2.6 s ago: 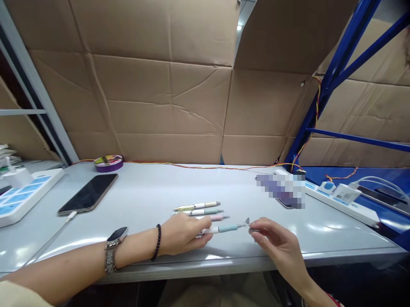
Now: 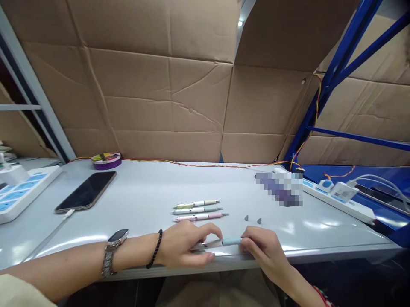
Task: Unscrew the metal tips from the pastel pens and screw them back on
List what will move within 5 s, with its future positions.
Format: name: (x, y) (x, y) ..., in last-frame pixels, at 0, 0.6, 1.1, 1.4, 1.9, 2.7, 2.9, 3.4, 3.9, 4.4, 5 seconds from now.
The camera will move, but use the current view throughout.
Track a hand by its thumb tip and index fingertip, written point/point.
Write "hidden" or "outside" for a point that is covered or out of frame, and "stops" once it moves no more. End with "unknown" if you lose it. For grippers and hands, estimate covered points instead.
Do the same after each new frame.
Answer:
pastel blue pen: (217, 243) (222, 263) (221, 266) (220, 266) (202, 177) (200, 199) (195, 192) stops
pastel pink pen: (201, 217) (201, 217) (201, 217) (201, 217) (201, 217) (201, 217) (201, 217) (212, 219) (213, 228) (214, 233) (213, 233)
metal pen tip: (243, 233) (246, 231) (243, 233) (243, 234) (209, 157) hidden hidden hidden hidden hidden hidden
metal pen tip: (259, 221) (259, 221) (259, 221) (259, 221) hidden hidden hidden (258, 218) (245, 229) (240, 233) (239, 231)
right hand: (240, 236)/(240, 249) (233, 242)/(227, 243) (229, 253)/(225, 253) (228, 252)/(225, 251) (267, 223)/(255, 203) (258, 214)/(254, 208) (256, 219)/(255, 214) (261, 223)/(257, 221) (247, 232)/(242, 230) (241, 233)/(239, 234) (239, 232)/(238, 234)

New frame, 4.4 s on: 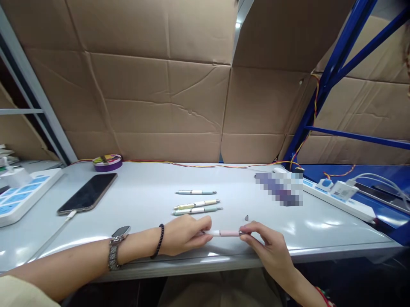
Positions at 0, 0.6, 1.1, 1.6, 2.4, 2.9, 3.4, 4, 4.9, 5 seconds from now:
pastel pink pen: (215, 233) (214, 232) (214, 232) (215, 235) (218, 256) (219, 256) (214, 204) (198, 197) stops
pastel green pen: (197, 210) (197, 210) (197, 210) (197, 210) (197, 210) (197, 210) (197, 210) (197, 210) (213, 226) (213, 227)
metal pen tip: (242, 233) (241, 231) (240, 232) (240, 236) (249, 230) (249, 235) (243, 204) hidden hidden hidden
left hand: (210, 237)/(203, 236) (211, 235)/(204, 236) (212, 232)/(205, 234) (213, 234)/(205, 237) outside/(214, 285) outside/(196, 279) (202, 207)/(214, 201) (190, 198)/(198, 195) (211, 230)/(205, 231) (212, 232)/(205, 232)
right hand: (242, 232)/(241, 234) (240, 232)/(239, 234) (239, 235)/(237, 226) (241, 235)/(239, 241) (238, 235)/(234, 238) (234, 243)/(233, 245) (257, 220)/(247, 222) (278, 220)/(267, 228) (252, 226)/(250, 223) (250, 228)/(247, 226)

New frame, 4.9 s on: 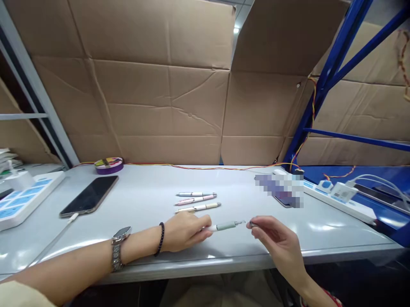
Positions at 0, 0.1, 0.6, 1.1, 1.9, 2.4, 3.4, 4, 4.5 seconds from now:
pastel green pen: (213, 228) (213, 229) (213, 232) (212, 233) (213, 236) (213, 238) (219, 265) (218, 266) (215, 229)
metal pen tip: (249, 225) (247, 226) (238, 230) (238, 231) (237, 236) (238, 239) (246, 235) (243, 234) (244, 222)
left hand: (211, 232)/(205, 232) (212, 234)/(205, 234) (211, 237)/(205, 237) (211, 237)/(206, 239) (211, 239)/(204, 240) (212, 241)/(205, 241) outside/(226, 289) outside/(203, 289) (212, 254)/(217, 241)
right hand: (252, 227)/(250, 225) (249, 229)/(247, 228) (240, 233)/(237, 231) (238, 235)/(236, 233) (237, 237)/(236, 239) (234, 241)/(236, 241) (237, 245)/(232, 244) (235, 246)/(230, 243) (240, 229)/(234, 218)

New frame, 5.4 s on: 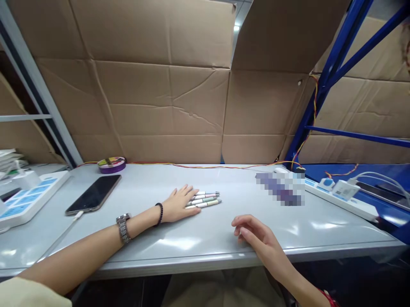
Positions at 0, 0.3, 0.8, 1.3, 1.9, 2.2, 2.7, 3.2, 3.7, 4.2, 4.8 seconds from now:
pastel blue pen: (201, 193) (212, 204) (216, 210) (212, 210) stops
pastel pink pen: (200, 197) (211, 208) (215, 214) (211, 214) stops
pastel green pen: (200, 201) (209, 213) (213, 220) (207, 219) stops
pastel yellow pen: (201, 205) (209, 217) (212, 225) (223, 252) (213, 243) (212, 244) (213, 244) (213, 243) (213, 242) (210, 235) (195, 203)
metal pen tip: hidden hidden hidden hidden hidden (228, 242) (228, 243) (228, 241) (229, 240) (246, 217) (252, 212)
left hand: (201, 210)/(199, 191) (208, 222)/(210, 203) (210, 231)/(217, 214) (214, 254)/(218, 253) (217, 249)/(222, 241) (219, 248)/(222, 242) (218, 248)/(222, 243) (216, 249)/(224, 240) (215, 248)/(228, 242) (216, 239)/(222, 232) (202, 203)/(203, 205)
right hand: (241, 226)/(234, 227) (246, 221)/(238, 222) (236, 227)/(231, 224) (231, 245)/(231, 257) (228, 239)/(233, 254) (229, 239)/(228, 243) (230, 246)/(230, 247) (230, 243)/(227, 239) (232, 243)/(230, 243) (247, 219)/(244, 219) (253, 216)/(248, 209)

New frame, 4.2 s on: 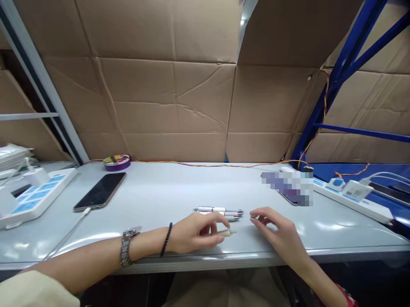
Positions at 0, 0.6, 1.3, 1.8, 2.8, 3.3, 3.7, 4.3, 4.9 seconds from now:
pastel green pen: (221, 218) (221, 218) (222, 228) (220, 229) (222, 235) (223, 235) (223, 234) (221, 229) (220, 229)
pastel yellow pen: (217, 234) (200, 202) (193, 201) stops
metal pen tip: hidden hidden hidden (245, 231) (241, 238) (241, 239) (240, 237) (244, 236) (239, 237)
left hand: (222, 238)/(228, 231) (206, 202)/(207, 203) (220, 227)/(214, 226) (220, 234)/(215, 232) (222, 237)/(208, 239) (221, 236)/(207, 240) (221, 234)/(207, 240) (221, 236)/(223, 230) (229, 240)/(217, 234)
right hand: (254, 219)/(250, 218) (259, 215)/(253, 209) (240, 229)/(243, 237) (243, 233)/(247, 242) (245, 239)/(239, 239) (239, 245)/(235, 232) (243, 239)/(236, 236) (246, 238)/(239, 232) (244, 241)/(237, 232)

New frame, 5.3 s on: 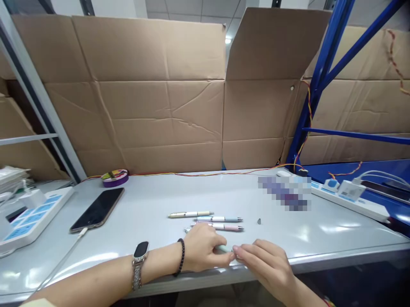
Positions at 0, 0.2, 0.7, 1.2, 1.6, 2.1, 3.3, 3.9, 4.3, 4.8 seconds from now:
pastel pink pen: (218, 226) (218, 226) (218, 226) (218, 226) (216, 235) (215, 235) (220, 262) (224, 256) (225, 253) (222, 248)
pastel green pen: (217, 246) (216, 248) (206, 220) (200, 211) (203, 207) (190, 208) (197, 224) stops
left hand: (233, 254)/(211, 257) (229, 253)/(208, 256) (204, 215)/(205, 234) (198, 202)/(201, 214) (204, 204)/(204, 213) (188, 191)/(191, 206) (236, 274)/(221, 262) (231, 258)/(219, 258) (230, 254)/(218, 255) (228, 249)/(215, 250)
right hand: (243, 257)/(234, 249) (245, 258)/(237, 251) (257, 227)/(268, 241) (252, 232)/(257, 234) (243, 240)/(239, 240) (243, 242)/(238, 241) (244, 260)/(252, 275) (242, 254)/(242, 258) (242, 253)/(240, 255) (241, 248)/(238, 248)

